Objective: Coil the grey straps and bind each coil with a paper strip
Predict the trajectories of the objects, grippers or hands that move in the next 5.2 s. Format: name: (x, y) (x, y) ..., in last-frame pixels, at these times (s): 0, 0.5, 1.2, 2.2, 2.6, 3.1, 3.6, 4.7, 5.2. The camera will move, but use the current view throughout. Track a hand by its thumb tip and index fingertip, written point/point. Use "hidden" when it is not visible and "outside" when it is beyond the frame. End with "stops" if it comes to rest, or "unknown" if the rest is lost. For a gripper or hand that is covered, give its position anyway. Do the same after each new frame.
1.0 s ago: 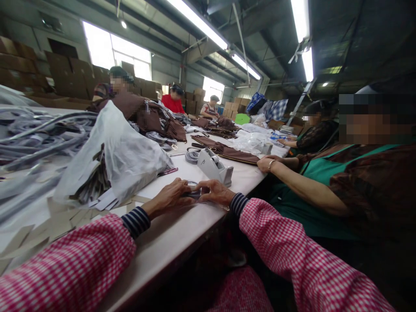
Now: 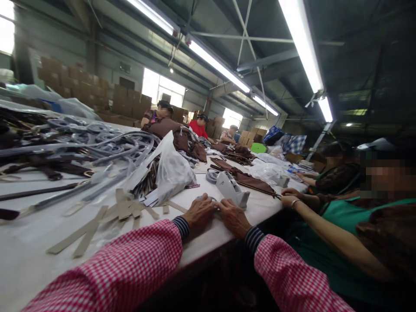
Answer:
grey plastic-sleeved strap: (214, 205) (184, 163) (195, 172) (202, 175) (210, 182) (218, 195) (213, 208) (209, 203) (208, 202)
beige paper strip: hidden (176, 204) (194, 196) (212, 196) (214, 187) (214, 188) (214, 203) hidden (208, 201)
left hand: (212, 209)/(213, 212) (189, 159)/(184, 168) (193, 164)/(196, 170) (204, 167)/(201, 175) (212, 174)/(211, 182) (219, 198)/(213, 204) (217, 210)/(213, 203) (213, 213)/(211, 212) (210, 206)/(206, 207)
right hand: (221, 210)/(215, 206) (182, 214)/(185, 210) (202, 203)/(203, 208) (206, 191)/(209, 195) (215, 181)/(212, 185) (218, 204)/(215, 207) (214, 212)/(215, 213) (212, 210)/(212, 210) (213, 207)/(209, 205)

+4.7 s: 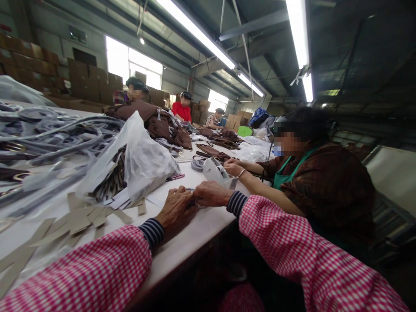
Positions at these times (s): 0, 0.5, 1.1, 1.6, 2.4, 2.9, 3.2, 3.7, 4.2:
grey plastic-sleeved strap: (193, 196) (192, 195) (177, 185) (181, 178) (179, 176) (190, 176) (195, 176) (197, 185) (205, 187)
beige paper strip: hidden (192, 194) (183, 181) (188, 174) (186, 169) (198, 174) (201, 176) (203, 180) (206, 184)
piece of clear tape: hidden hidden hidden hidden (235, 187) (214, 185) (204, 180) (204, 181) hidden
left hand: (198, 206)/(196, 204) (195, 198)/(191, 200) (186, 176)/(185, 180) (191, 175)/(187, 178) (186, 169)/(184, 171) (199, 177)/(197, 179) (203, 179)/(201, 181) (204, 181)/(201, 186) (207, 187)/(202, 194)
right hand: (197, 202)/(197, 203) (198, 200)/(194, 198) (190, 194)/(185, 170) (236, 172)/(236, 175) (234, 182)/(238, 186) (216, 186)/(218, 192) (205, 179)/(207, 187) (204, 185)/(204, 190) (202, 193)/(201, 192)

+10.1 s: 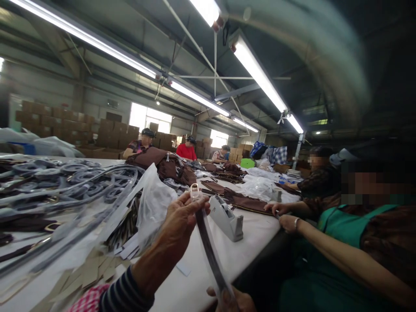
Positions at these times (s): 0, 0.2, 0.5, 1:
grey plastic-sleeved strap: (208, 247) (208, 247) (209, 251) (227, 266)
left hand: (207, 199)/(200, 192) (204, 193)/(199, 187) (208, 194)/(202, 189) (228, 226)/(219, 216)

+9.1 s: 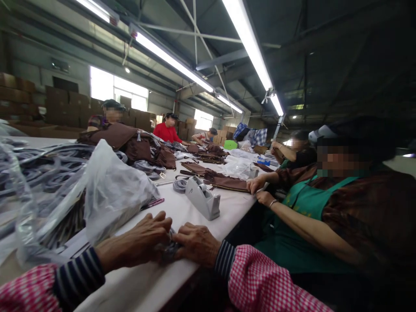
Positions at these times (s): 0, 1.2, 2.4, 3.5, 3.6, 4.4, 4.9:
grey plastic-sleeved strap: (170, 245) (164, 245) (171, 237) (160, 231) (159, 231) (132, 211) (111, 194)
white paper strip: hidden hidden hidden hidden hidden (132, 235) (142, 246)
right hand: (169, 258)/(173, 241) (172, 256)/(168, 241) (179, 251)/(171, 243) (170, 238)/(170, 241) (171, 237)/(170, 239) (144, 232)/(152, 228) (143, 249)/(141, 240)

